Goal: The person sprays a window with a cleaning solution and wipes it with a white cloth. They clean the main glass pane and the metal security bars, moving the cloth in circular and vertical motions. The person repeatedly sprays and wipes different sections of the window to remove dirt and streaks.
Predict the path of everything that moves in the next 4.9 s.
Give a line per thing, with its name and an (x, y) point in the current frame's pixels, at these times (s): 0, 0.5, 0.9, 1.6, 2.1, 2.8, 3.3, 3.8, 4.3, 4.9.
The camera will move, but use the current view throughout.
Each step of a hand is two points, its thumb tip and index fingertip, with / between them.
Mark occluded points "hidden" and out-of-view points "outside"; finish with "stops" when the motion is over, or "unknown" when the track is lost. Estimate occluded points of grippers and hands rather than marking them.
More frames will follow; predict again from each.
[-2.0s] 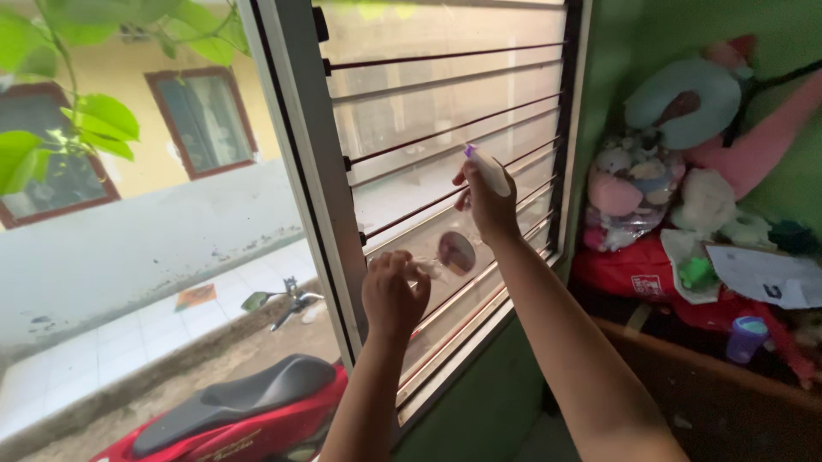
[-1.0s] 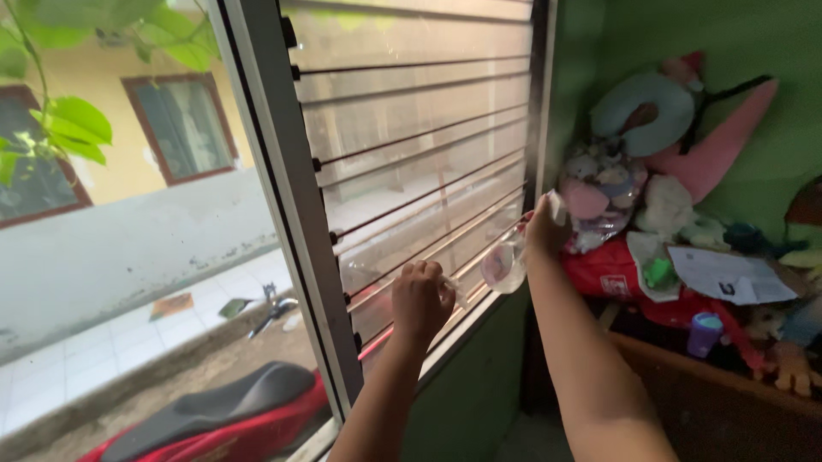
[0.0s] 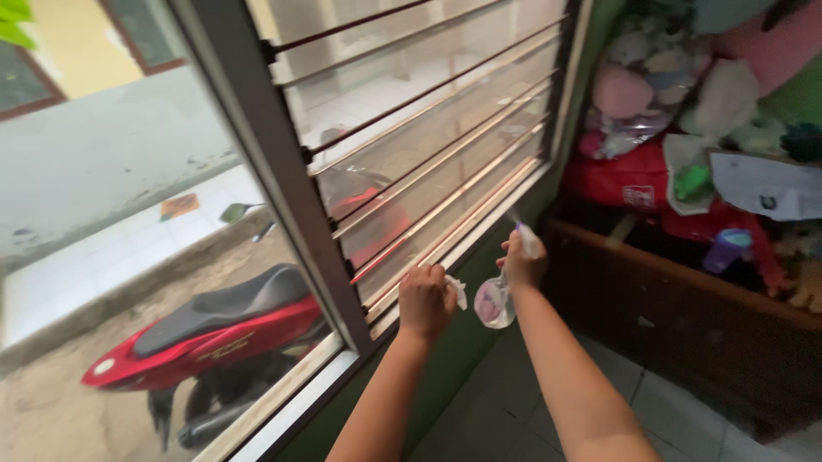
clear spray bottle with purple nozzle: (505, 281) (582, 276) (592, 251) (643, 253) (662, 236) (662, 226) (662, 226) (662, 226) hidden hidden
white cloth: (456, 291) (535, 264) (554, 240) (606, 219) (631, 208) (593, 209) (514, 222) (496, 201) (479, 138) outside
left hand: (449, 287)/(441, 281) (525, 261)/(520, 256) (548, 235)/(542, 230) (600, 215)/(599, 207) (624, 206)/(623, 199) (589, 198)/(585, 188) (512, 227)/(491, 217) (487, 209)/(476, 196) (472, 136)/(444, 120) outside
right hand: (513, 233)/(511, 235) (585, 234)/(599, 238) (587, 230)/(604, 232) (647, 242)/(661, 239) (668, 231)/(677, 222) (604, 214)/(594, 219) (532, 222)/(526, 211) (508, 212)/(521, 187) (488, 123)/(490, 137) outside

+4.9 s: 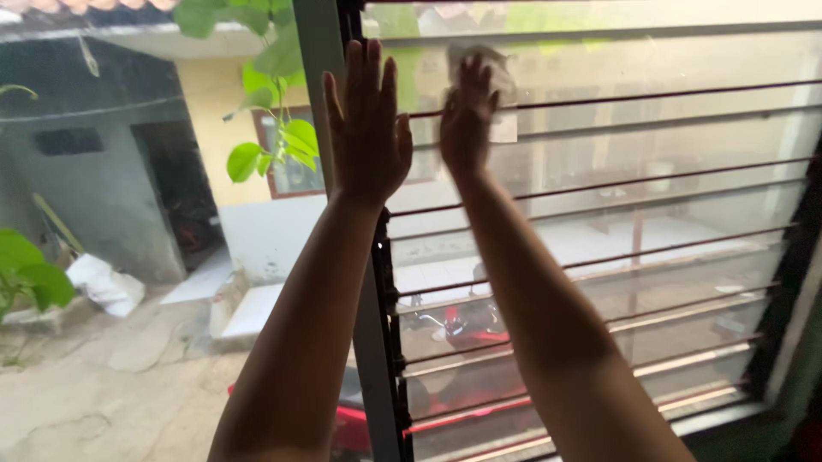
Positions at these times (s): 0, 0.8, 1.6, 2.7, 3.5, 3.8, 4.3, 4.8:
white cloth: (479, 77) (434, 45) outside outside outside outside outside outside
left hand: (403, 118)/(388, 58) (391, 83)/(366, 17) (389, 21)/outside (395, 24)/outside (407, 43)/outside (403, 41)/outside (466, 43)/outside (577, 3)/outside
right hand: (453, 84)/(472, 51) (417, 82)/(407, 44) outside outside (420, 5)/outside outside outside (528, 16)/outside

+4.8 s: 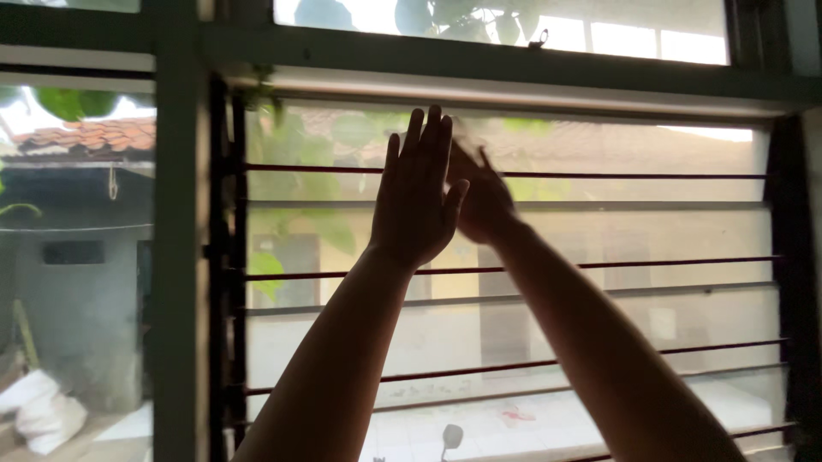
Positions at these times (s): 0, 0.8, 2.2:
white cloth: (460, 144) (647, 134) (675, 141)
left hand: (464, 183)/(446, 116) (561, 189)/(551, 129) (710, 170)/(706, 114)
right hand: (444, 186)/(441, 150) (607, 139)/(632, 115) (660, 165)/(660, 136)

